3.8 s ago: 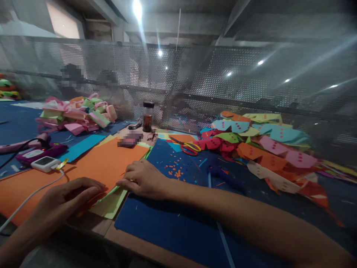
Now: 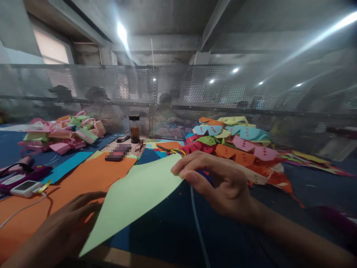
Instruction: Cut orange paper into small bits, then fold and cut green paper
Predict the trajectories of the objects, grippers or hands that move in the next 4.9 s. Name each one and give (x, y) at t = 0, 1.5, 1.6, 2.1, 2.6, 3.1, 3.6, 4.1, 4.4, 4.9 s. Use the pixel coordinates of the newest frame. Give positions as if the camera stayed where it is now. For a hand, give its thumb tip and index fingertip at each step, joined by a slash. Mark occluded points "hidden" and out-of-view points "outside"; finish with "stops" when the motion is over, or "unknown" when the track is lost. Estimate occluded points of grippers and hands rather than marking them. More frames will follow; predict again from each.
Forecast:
light green paper sheet: (137, 194) (179, 194) (178, 195) (178, 197) (178, 201) stops
blue hot glue gun: (205, 177) (205, 177) (205, 177) (205, 177) (205, 177) (205, 177) (204, 176) (220, 168) (218, 173) (206, 175)
left hand: (99, 215)/(110, 207) (149, 185)/(154, 169) (149, 186)/(154, 170) (149, 187)/(154, 172) (150, 188)/(155, 175) (148, 190)/(154, 173) (149, 190)/(153, 174) stops
right hand: (188, 173)/(183, 180) (215, 185)/(215, 192) (214, 184)/(213, 192) (218, 174)/(211, 185) (218, 168)/(215, 180) (211, 181)/(213, 180) (209, 182)/(212, 180) (229, 175)/(227, 170) (226, 177)/(222, 171) (213, 177)/(209, 172)

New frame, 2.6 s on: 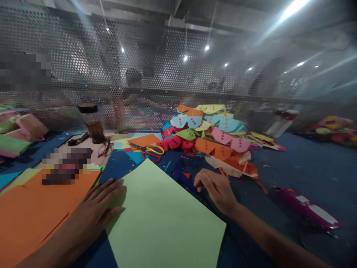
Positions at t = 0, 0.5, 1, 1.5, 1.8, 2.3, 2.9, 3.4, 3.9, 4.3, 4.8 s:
blue hot glue gun: (181, 176) (181, 176) (185, 178) (201, 169) (199, 173) (186, 175) (190, 173) (237, 157) (220, 184) (209, 188) (209, 187)
right hand: (201, 175)/(197, 187) (192, 185)/(194, 183) (190, 185)/(192, 180) (210, 176)/(207, 168) (207, 178)/(202, 170) (194, 178)/(189, 171) (199, 175)/(193, 168) (252, 170)/(246, 160) (233, 190)/(223, 179) (218, 190)/(210, 182) outside

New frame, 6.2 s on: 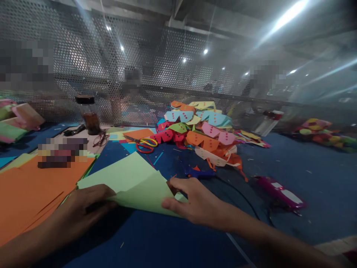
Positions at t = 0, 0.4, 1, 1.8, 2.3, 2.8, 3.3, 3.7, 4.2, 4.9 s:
light green paper sheet: (135, 186) (137, 185) (129, 183) stops
right hand: (162, 201)/(166, 199) (164, 195)/(180, 198) (167, 191)/(166, 182) (173, 196)/(172, 194) (175, 194)/(176, 194) (182, 186)/(183, 192) (188, 199)/(187, 200) (187, 200)/(187, 201) (188, 202)/(188, 202) (189, 203)/(188, 203)

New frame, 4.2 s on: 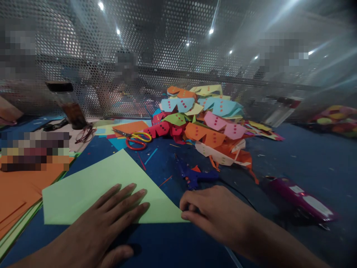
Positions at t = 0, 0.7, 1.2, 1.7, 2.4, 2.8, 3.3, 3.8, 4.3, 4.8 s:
left hand: (131, 249)/(151, 206) (130, 254)/(149, 212) (129, 256)/(149, 214) (126, 255)/(146, 214) (126, 254)/(144, 220) (128, 260)/(148, 227) (130, 258)/(149, 224) (128, 254)/(149, 224) (121, 253)/(144, 225) (98, 241)/(120, 224)
right hand: (183, 213)/(183, 212) (184, 215)/(183, 214) (184, 218)/(183, 219) (166, 236)/(154, 227) (166, 238)/(153, 230) (164, 235)/(157, 234) (164, 238)/(160, 234) (167, 241)/(171, 234) (170, 241)/(174, 232) (170, 239)/(175, 233)

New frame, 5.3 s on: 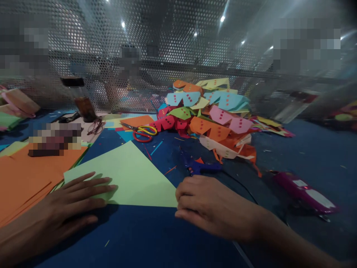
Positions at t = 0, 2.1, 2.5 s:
left hand: (95, 213)/(114, 200) (64, 203)/(81, 196) (59, 202)/(78, 196)
right hand: (178, 215)/(183, 214) (196, 213)/(195, 216) (197, 212)/(196, 215)

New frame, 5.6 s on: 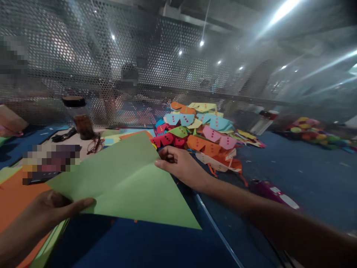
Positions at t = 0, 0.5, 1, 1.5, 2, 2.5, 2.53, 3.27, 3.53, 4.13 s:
light green paper sheet: (126, 184) (110, 129) (140, 221) (141, 203) (136, 198) stops
right hand: (155, 163)/(159, 161) (161, 127)/(162, 129) (174, 196)/(166, 199) (171, 211)/(169, 212) (167, 203)/(174, 208) (166, 201)/(175, 205) stops

